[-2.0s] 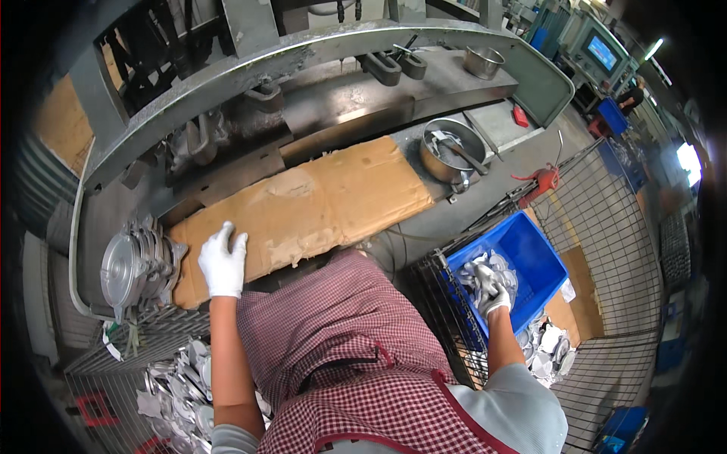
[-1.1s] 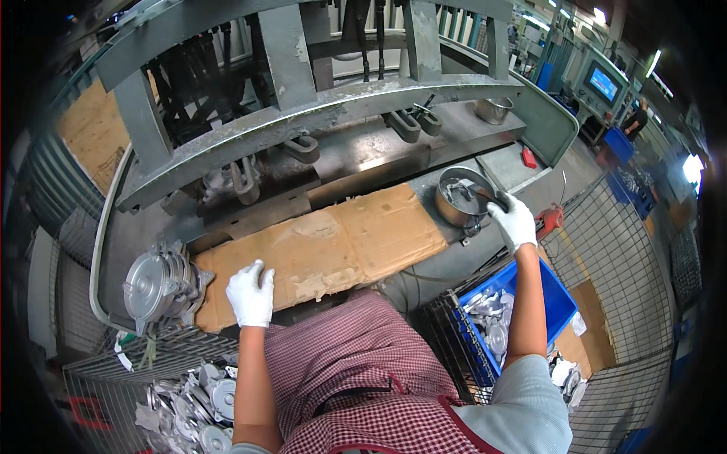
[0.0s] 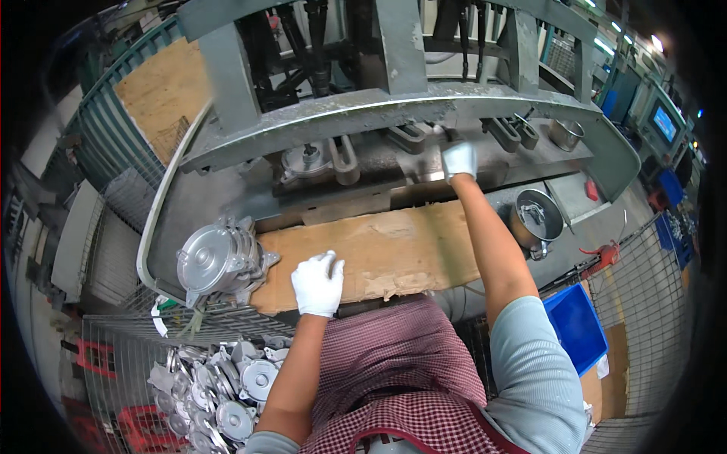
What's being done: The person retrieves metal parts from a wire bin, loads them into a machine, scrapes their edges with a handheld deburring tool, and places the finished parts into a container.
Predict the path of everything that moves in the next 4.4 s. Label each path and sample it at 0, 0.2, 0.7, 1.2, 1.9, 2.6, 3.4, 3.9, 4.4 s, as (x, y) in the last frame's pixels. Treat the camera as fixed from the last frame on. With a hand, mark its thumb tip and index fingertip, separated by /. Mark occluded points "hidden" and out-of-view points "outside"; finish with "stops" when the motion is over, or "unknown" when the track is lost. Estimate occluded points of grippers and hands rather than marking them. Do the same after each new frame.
round silver metal cover with four lugs: (261, 379) (261, 379) (261, 379) (261, 379) (271, 375) (169, 250) (217, 235) stops
round silver metal cover with four lugs: hidden hidden hidden (275, 415) (275, 415) (275, 415) (275, 415) (276, 406) (200, 360)
thin dark-handled brush: (443, 136) (483, 152) (546, 226) (542, 218) stops
left hand: (340, 263)/(333, 257) (338, 264)/(331, 257) (341, 273)/(334, 262) (316, 358)/(310, 352) (244, 374)/(241, 372) (195, 258)/(187, 258) (246, 379)/(246, 373) (266, 389)/(263, 384) (169, 351)/(144, 313)
right hand: (437, 133)/(437, 131) (489, 160)/(493, 155) (553, 236)/(569, 223) (577, 217)/(578, 211) (586, 224)/(587, 219) (580, 237)/(581, 223) (586, 218)/(589, 213) (584, 222)/(587, 217) (585, 226)/(587, 219)

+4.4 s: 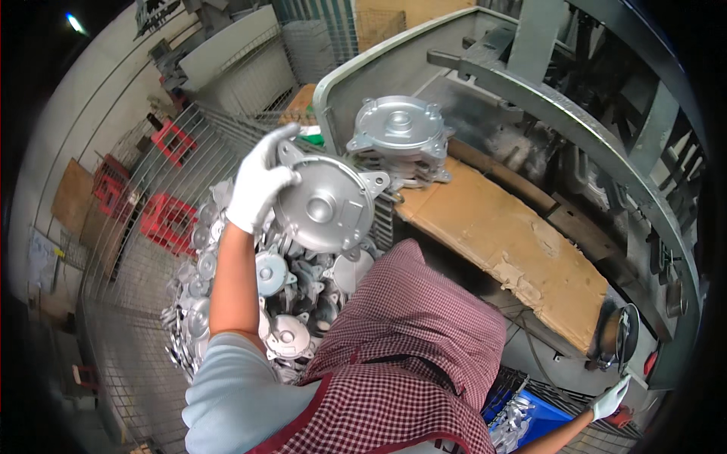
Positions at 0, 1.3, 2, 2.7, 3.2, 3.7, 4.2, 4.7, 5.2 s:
round silver metal cover with four lugs: (321, 205) (388, 114) stops
thin dark-handled brush: (622, 339) (622, 339) (632, 322) (641, 299) (618, 348) stops
left hand: (292, 175)/(294, 128) (461, 198)/(457, 192) (459, 199)/(455, 192) (460, 198)/(456, 191) (460, 192)/(456, 178) (471, 205)/(471, 189) (467, 216)/(469, 198) stops
right hand: (626, 381)/(631, 377) (621, 376)/(621, 379) (630, 342)/(633, 341) (645, 305)/(646, 306) (627, 373)/(631, 374) (624, 379)/(622, 381) stops

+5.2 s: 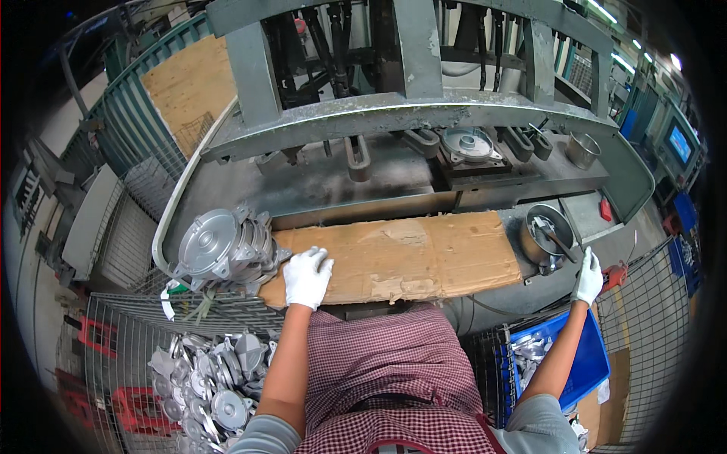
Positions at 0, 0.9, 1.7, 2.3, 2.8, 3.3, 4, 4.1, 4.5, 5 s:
red air gun with bent metal nozzle: (615, 275) (615, 275) (615, 275) (615, 275) (615, 275) (615, 275) (620, 267) (590, 264) (500, 179) (481, 157)
right hand: (587, 251)/(590, 251) (588, 250)/(590, 251) (589, 251)/(591, 251) (589, 250)/(591, 250) (589, 250)/(592, 250) (589, 250)/(591, 249) (608, 263)/(619, 259) (578, 262)/(587, 250) (492, 190)/(507, 191) (471, 167)/(486, 168)

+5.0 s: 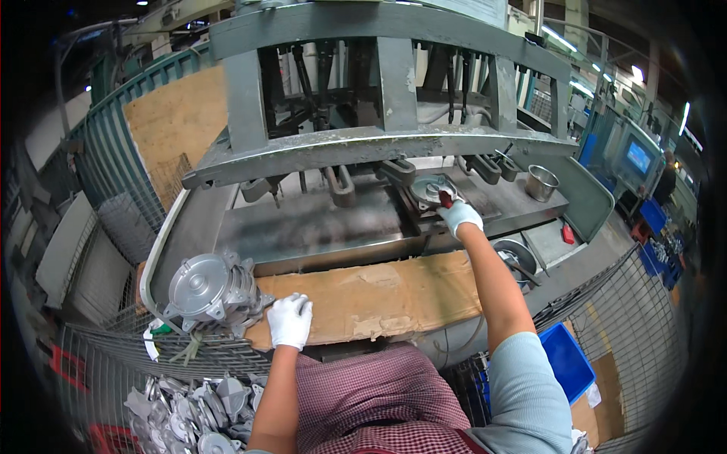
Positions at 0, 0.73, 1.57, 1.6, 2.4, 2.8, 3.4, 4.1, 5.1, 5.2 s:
round silver metal cover with four lugs: (432, 190) (432, 190) (309, 268) (314, 277) (355, 307) stops
round silver metal cover with four lugs: (198, 284) (198, 284) (198, 284) (198, 284) (307, 233) (308, 208) stops
red air gun with bent metal nozzle: (446, 200) (579, 288) (577, 287) (577, 287) (577, 287) (577, 287) (584, 288) (430, 324) (384, 294) (373, 301)
left hand: (309, 304)/(305, 301) (308, 306)/(303, 302) (217, 330)/(197, 311) (213, 327)/(191, 305) (321, 254)/(312, 248) (317, 225)/(312, 218) (341, 307)/(326, 285) (352, 340)/(333, 303) (354, 337)/(320, 293) (355, 337)/(320, 294)
right hand: (438, 209)/(451, 209) (568, 285)/(587, 284) (331, 293)/(342, 281) (336, 306)/(346, 296) (553, 265)/(550, 269) (549, 268)/(545, 274) (582, 277)/(593, 276) (422, 342)/(440, 327) (379, 307)/(398, 298) (372, 312)/(387, 301)

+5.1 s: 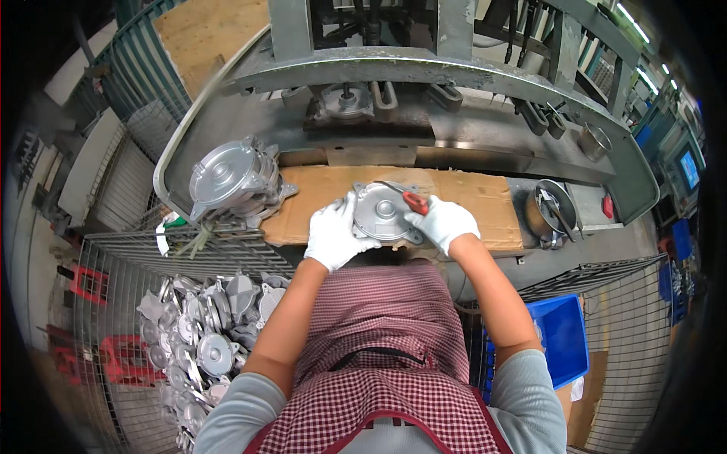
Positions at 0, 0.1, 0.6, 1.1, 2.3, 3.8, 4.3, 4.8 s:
round silver metal cover with four lugs: (385, 211) (385, 211) (384, 209) (383, 208) (487, 319) hidden hidden hidden
thin dark-handled brush: (559, 217) (559, 217) (559, 217) (559, 217) (559, 217) (505, 165) (463, 109) (552, 175)
red air gun with bent metal nozzle: (416, 203) (403, 208) (461, 239) (474, 264) (610, 265) stops
left hand: (375, 245)/(347, 192) (376, 245)/(347, 192) (374, 247)/(356, 199) (372, 246)/(357, 213) (413, 274)/(412, 235) (348, 208)/(340, 199) (350, 208)/(344, 201) (344, 207)/(338, 199)
right hand: (408, 217)/(429, 212) (399, 220)/(417, 213) (453, 253)/(474, 248) (462, 278)/(480, 271) (507, 310)/(492, 301) (512, 186)/(516, 176) (451, 98)/(453, 101) (555, 187)/(560, 183)

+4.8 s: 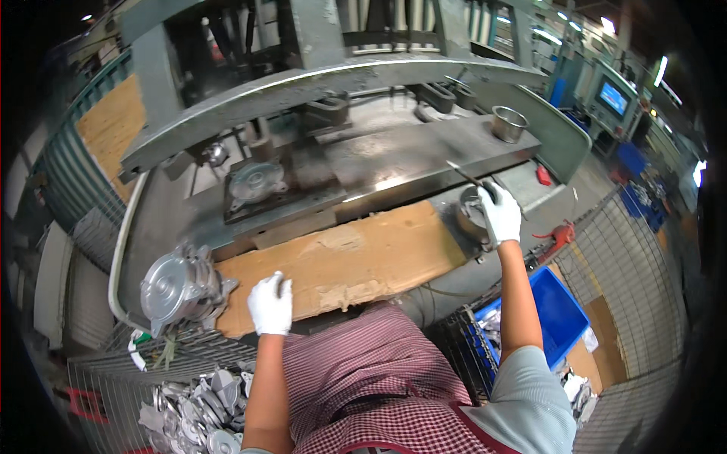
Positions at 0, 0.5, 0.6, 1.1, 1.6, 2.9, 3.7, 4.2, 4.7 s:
thin dark-handled brush: (474, 180) (492, 215) stops
right hand: (480, 191)/(485, 184) (522, 223)/(525, 222) (526, 220)/(526, 220) (534, 218)/(538, 213) (529, 218)/(532, 218) stops

